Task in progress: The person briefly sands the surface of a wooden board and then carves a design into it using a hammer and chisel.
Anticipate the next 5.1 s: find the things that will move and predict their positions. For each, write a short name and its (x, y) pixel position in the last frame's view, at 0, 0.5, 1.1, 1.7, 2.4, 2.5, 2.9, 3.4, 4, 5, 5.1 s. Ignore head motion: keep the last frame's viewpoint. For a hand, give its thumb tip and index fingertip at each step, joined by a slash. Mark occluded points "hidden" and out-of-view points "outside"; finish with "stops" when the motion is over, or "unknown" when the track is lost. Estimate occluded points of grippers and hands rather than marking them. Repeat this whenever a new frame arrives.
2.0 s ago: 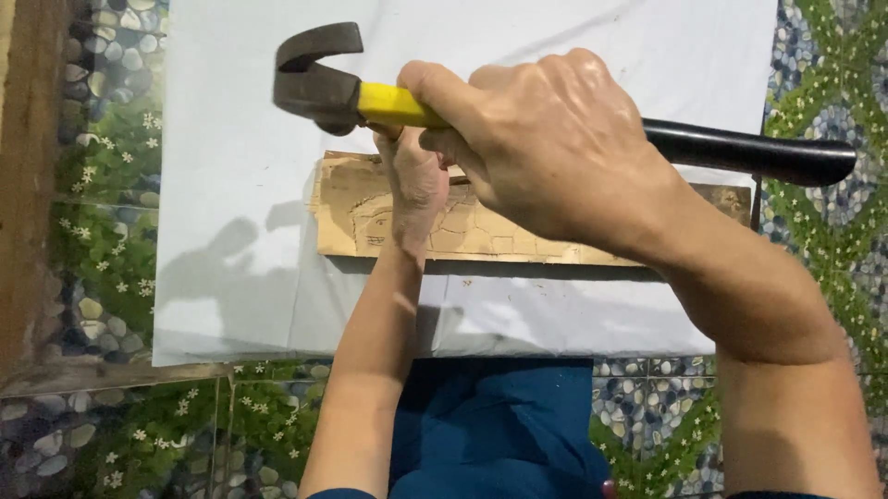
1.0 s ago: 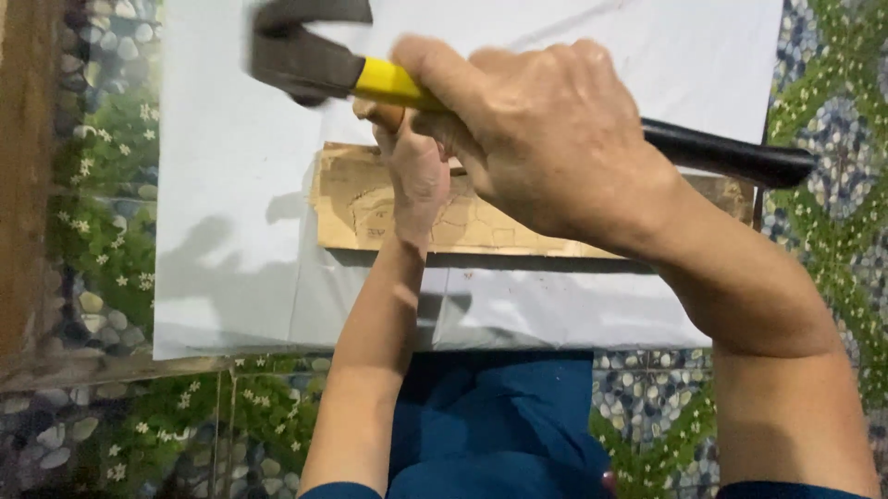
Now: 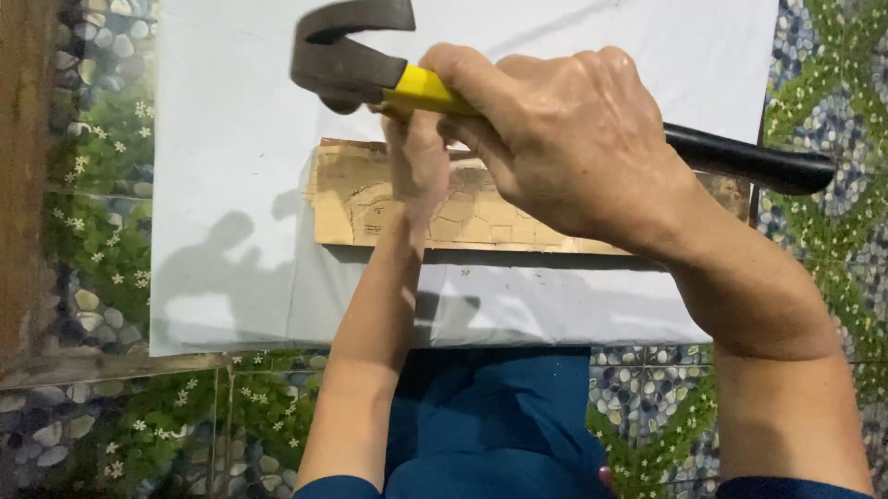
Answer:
claw hammer with yellow and black handle: (534, 116) (529, 119) (511, 122) (496, 127) (501, 115) (500, 118) (480, 117) (449, 119) (502, 119) (494, 122) (485, 120)
wood-handled chisel: (416, 129) (398, 131) (395, 142) (390, 146) (388, 140) (388, 143) (393, 143) (383, 147) stops
left hand: (436, 91)/(451, 85) (379, 92)/(399, 75) (412, 100)/(409, 97) (387, 101)/(400, 104) (394, 104)/(392, 111) (379, 98)/(397, 90) (401, 100)/(406, 92) (405, 102)/(404, 93) (392, 103)/(399, 102) (398, 95)/(405, 100) (379, 97)/(391, 92)
right hand: (440, 105)/(434, 61) (439, 120)/(420, 70) (407, 124)/(395, 70) (402, 126)/(386, 74) (403, 116)/(394, 64) (402, 120)/(382, 61) (398, 112)/(371, 56) (361, 126)/(331, 60) (404, 125)/(393, 67) (383, 123)/(379, 71) (392, 117)/(374, 65)

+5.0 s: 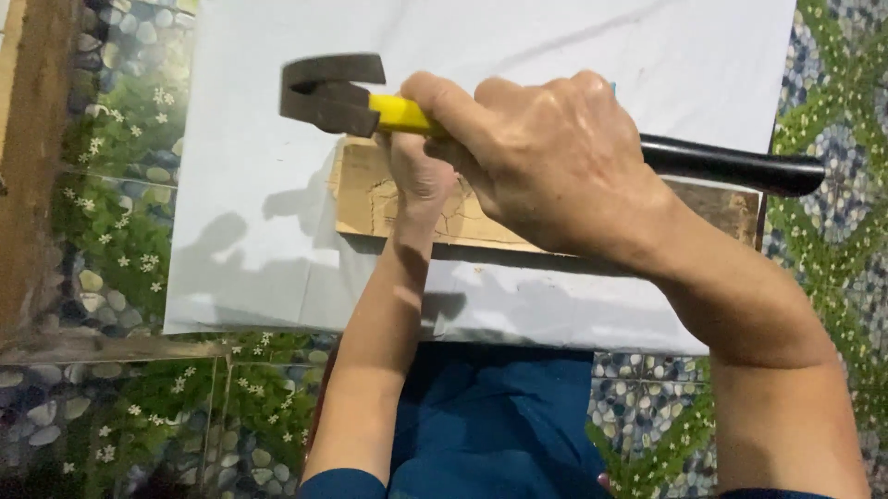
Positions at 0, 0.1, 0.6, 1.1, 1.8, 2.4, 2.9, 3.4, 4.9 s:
claw hammer with yellow and black handle: (520, 134) (511, 132) (490, 138) (494, 134) (510, 138) (529, 143) (527, 147) (556, 152) (512, 143)
wood-handled chisel: (413, 152) (411, 151) (413, 158) (414, 153) (419, 153) (425, 154) (432, 154) (433, 147) (411, 148)
left hand: (426, 107)/(432, 112) (407, 109)/(418, 104) (422, 102)/(428, 130) (421, 106)/(424, 126) (439, 104)/(437, 115) (448, 115)/(457, 122) (449, 121)/(457, 129) (445, 105)/(453, 116) (417, 107)/(427, 112)
right hand: (417, 130)/(416, 83) (425, 126)/(413, 77) (417, 130)/(392, 82) (418, 133)/(401, 83) (433, 132)/(418, 90) (441, 133)/(430, 84) (450, 148)/(443, 91) (460, 149)/(444, 83) (419, 133)/(403, 86)

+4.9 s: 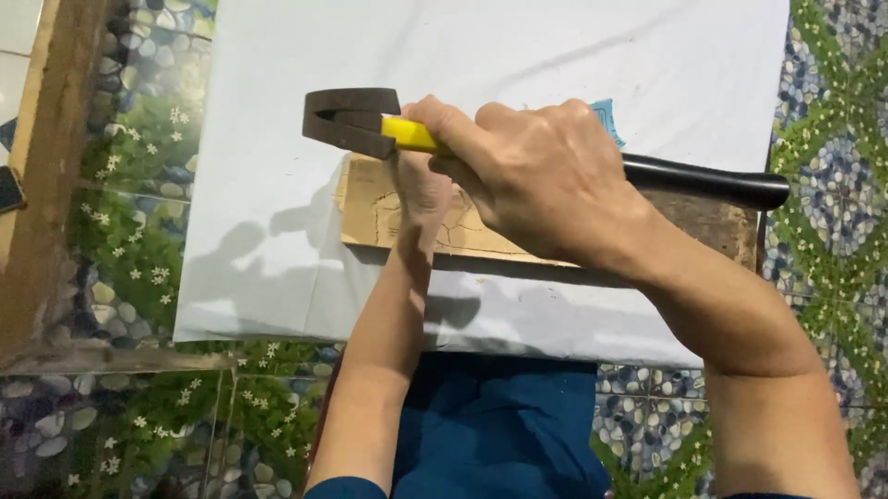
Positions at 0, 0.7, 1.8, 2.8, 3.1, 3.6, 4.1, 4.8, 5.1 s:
claw hammer with yellow and black handle: (520, 152) (547, 157) (618, 282) (557, 321) (557, 324) (557, 323) (584, 256) (473, 175) (484, 174)
wood-handled chisel: (422, 158) (432, 159) (440, 132) (483, 200) (396, 154) (387, 160) (391, 160) (396, 136) (404, 130)
left hand: (428, 118)/(437, 123) (446, 131)/(461, 129) (461, 125)/(466, 113) (538, 191)/(503, 158) (427, 144)/(401, 137) (415, 143)/(404, 140) (380, 113)/(398, 153) (404, 108)/(404, 134) (397, 134)/(402, 131)
right hand: (433, 142)/(417, 99) (450, 148)/(446, 112) (606, 281)/(601, 256) (543, 315)/(534, 304) (543, 314)/(532, 301) (542, 316)/(534, 301) (567, 252)/(564, 237) (394, 178)/(382, 131) (405, 178)/(398, 138)

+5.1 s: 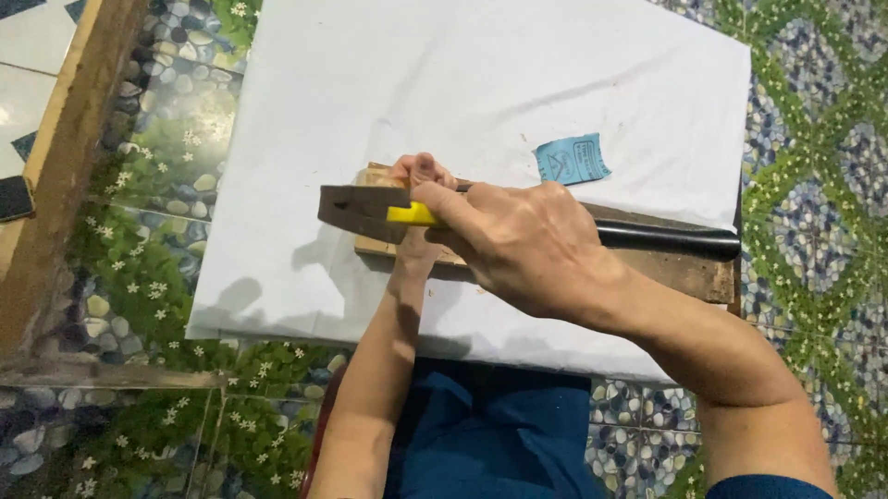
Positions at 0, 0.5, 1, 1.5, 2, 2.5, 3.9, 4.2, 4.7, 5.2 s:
claw hammer with yellow and black handle: (499, 223) (494, 199) (518, 199) (500, 201) (511, 199) (502, 206) (480, 220) (487, 220) (519, 197) (496, 210)
wood-handled chisel: (420, 180) (397, 173) (402, 184) (393, 183) (396, 183) (394, 187) (392, 188) (395, 188) (366, 202) (378, 193)
left hand: (415, 184)/(417, 181) (395, 176)/(382, 161) (406, 168)/(415, 188) (390, 164)/(406, 185) (397, 173)/(397, 157) (386, 170)/(398, 175) (397, 163)/(405, 176) (397, 166)/(405, 182) (348, 186)/(349, 183) (402, 196)/(374, 178)
right hand: (429, 225)/(424, 191) (411, 205)/(392, 157) (431, 201)/(418, 173) (426, 202)/(398, 161) (435, 192)/(415, 160) (419, 228)/(393, 168) (400, 220)/(393, 193) (413, 216)/(398, 185) (440, 197)/(437, 153) (418, 214)/(383, 164)

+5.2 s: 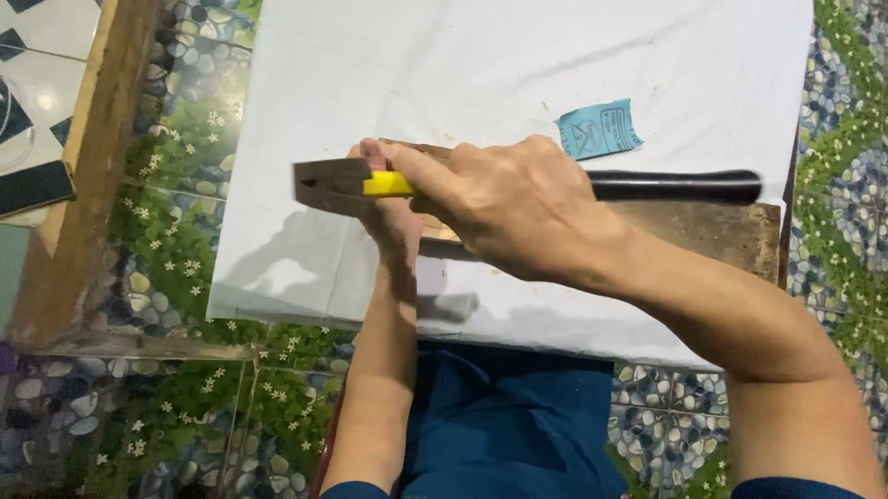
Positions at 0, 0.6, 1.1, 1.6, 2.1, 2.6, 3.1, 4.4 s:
claw hammer with yellow and black handle: (499, 184) (501, 173) (492, 184) (628, 227) (667, 334) (727, 352) (709, 335) (669, 296)
wood-handled chisel: (388, 172) (397, 173) (393, 164) (392, 171) (571, 179) (640, 272) (633, 208) (555, 178)
left hand: (413, 174)/(383, 156) (404, 149)/(394, 154) (388, 148)/(407, 161) (384, 152)/(394, 156) (603, 192)/(612, 168) (666, 281)/(669, 271) (663, 235)/(680, 214) (601, 191)/(612, 165)
right hand: (418, 190)/(380, 138) (413, 191)/(406, 138) (406, 202)/(379, 130) (575, 226)/(575, 180) (674, 321)/(654, 310) (729, 337)/(712, 320) (703, 316)/(694, 287) (674, 269)/(672, 265)

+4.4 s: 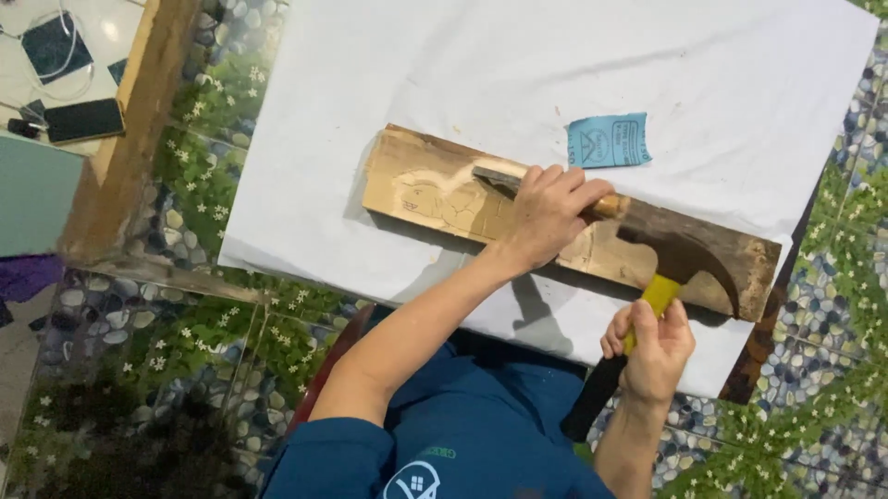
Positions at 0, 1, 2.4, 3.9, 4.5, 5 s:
claw hammer with yellow and black handle: (637, 327) (662, 326) (644, 306) (642, 306) (658, 307) (638, 300)
wood-handled chisel: (552, 191) (582, 198) (563, 183) (565, 187) (574, 187) (562, 183)
left hand: (597, 211)/(608, 188) (627, 225)/(635, 196) (605, 207)/(611, 180) (606, 206)/(609, 193) (607, 200)/(612, 190) (596, 187)/(599, 190)
right hand: (649, 302)/(649, 298) (675, 304)/(672, 300) (648, 282)/(640, 271) (650, 282)/(634, 278) (673, 284)/(655, 279) (647, 275)/(632, 277)

